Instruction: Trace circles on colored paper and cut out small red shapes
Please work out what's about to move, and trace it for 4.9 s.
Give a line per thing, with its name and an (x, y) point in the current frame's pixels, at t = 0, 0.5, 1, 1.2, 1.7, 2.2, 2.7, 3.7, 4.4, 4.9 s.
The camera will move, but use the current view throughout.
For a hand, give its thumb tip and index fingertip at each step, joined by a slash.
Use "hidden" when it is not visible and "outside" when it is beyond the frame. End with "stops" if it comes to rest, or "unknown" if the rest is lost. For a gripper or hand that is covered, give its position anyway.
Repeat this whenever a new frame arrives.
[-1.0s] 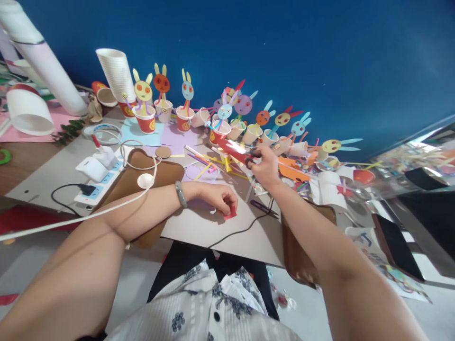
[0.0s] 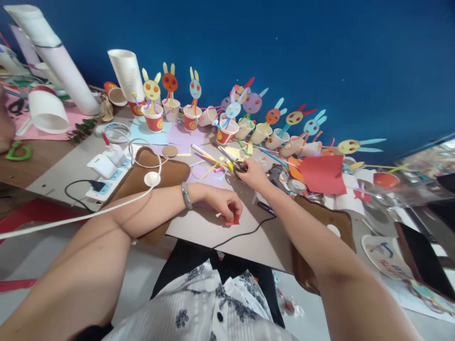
black-handled scissors: (234, 162) (246, 165) (263, 170) (261, 172) (265, 172) (266, 171) (268, 171) (246, 183) stops
small red paper piece: (233, 220) (243, 211) (244, 180) (245, 183) (247, 184) (247, 184) (249, 180) (241, 157) (243, 161) (244, 162)
left hand: (229, 222)/(235, 224) (237, 213)/(244, 215) (246, 184)/(243, 180) (247, 186)/(245, 181) (248, 184)/(247, 184) (246, 185)/(246, 186) (255, 185)/(246, 185) (238, 158)/(236, 160) (240, 163)/(237, 166) (240, 163)/(238, 165)

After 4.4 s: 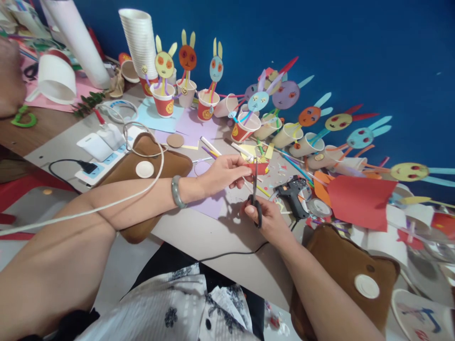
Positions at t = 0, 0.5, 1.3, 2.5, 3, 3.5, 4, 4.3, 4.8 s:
black-handled scissors: (255, 194) (255, 194) (252, 194) (250, 194) (250, 194) (272, 186) (269, 188) (271, 187) (267, 188)
small red paper piece: (256, 169) (256, 169) (252, 170) (249, 172) (245, 176) hidden hidden hidden hidden
left hand: (252, 170)/(246, 172) (251, 170)/(247, 172) (247, 170)/(244, 173) (246, 172)/(244, 174) (247, 172)/(244, 174) (237, 218)/(238, 219) (201, 217)/(209, 209) (212, 210)/(215, 205) (189, 170)/(189, 168)
right hand: (244, 205)/(247, 214) (245, 203)/(247, 215) (242, 199)/(244, 218) (242, 198)/(243, 219) (242, 198)/(247, 219) (259, 188)/(257, 206) (256, 190)/(256, 204) (258, 189)/(257, 204) (255, 191)/(255, 204)

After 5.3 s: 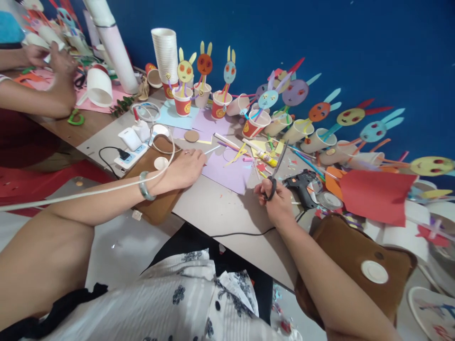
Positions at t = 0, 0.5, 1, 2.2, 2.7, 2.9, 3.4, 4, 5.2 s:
black-handled scissors: (274, 176) (294, 176) (277, 176) (284, 177) (266, 179) (260, 181) (257, 184) stops
small red paper piece: hidden (247, 182) (252, 182) (256, 169) (254, 162) (255, 162) (255, 165) stops
left hand: (201, 165)/(203, 165) (248, 181)/(246, 184) (254, 182)/(249, 183) (255, 173)/(250, 172) (253, 163)/(249, 164) (254, 164)/(249, 165) (254, 166)/(248, 168) stops
right hand: (263, 178)/(263, 192) (277, 176)/(273, 188) (258, 180)/(261, 188) (263, 178)/(258, 186) (248, 187)/(255, 192) (247, 190)/(251, 196) (246, 192)/(252, 200) stops

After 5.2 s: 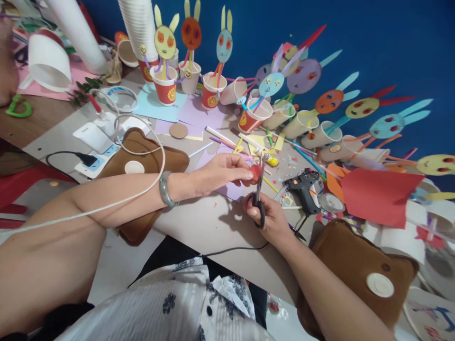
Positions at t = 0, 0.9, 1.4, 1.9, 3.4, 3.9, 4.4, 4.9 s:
small red paper piece: (255, 173) (254, 172) (254, 172) (253, 171) (251, 169) (249, 168) stops
left hand: (254, 175)/(248, 176) (254, 174)/(247, 172) (253, 171)/(246, 172) (253, 170)/(245, 172) (250, 167)/(243, 169) (256, 175)/(247, 170) (251, 170)/(244, 169) (250, 169)/(244, 169)

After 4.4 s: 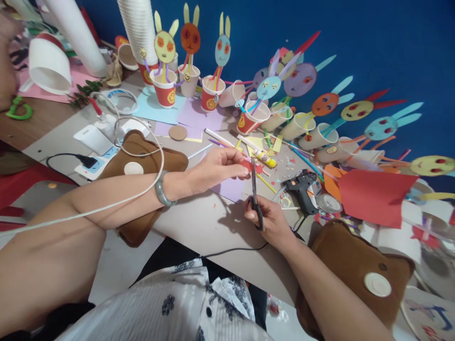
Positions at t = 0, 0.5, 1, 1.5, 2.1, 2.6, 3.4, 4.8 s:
left hand: (249, 171)/(243, 170) (249, 170)/(242, 170) (259, 163)/(247, 170) (252, 171)/(246, 170) (249, 168)/(242, 169) (249, 166)/(243, 168) (253, 165)/(244, 168) (249, 166)/(242, 169)

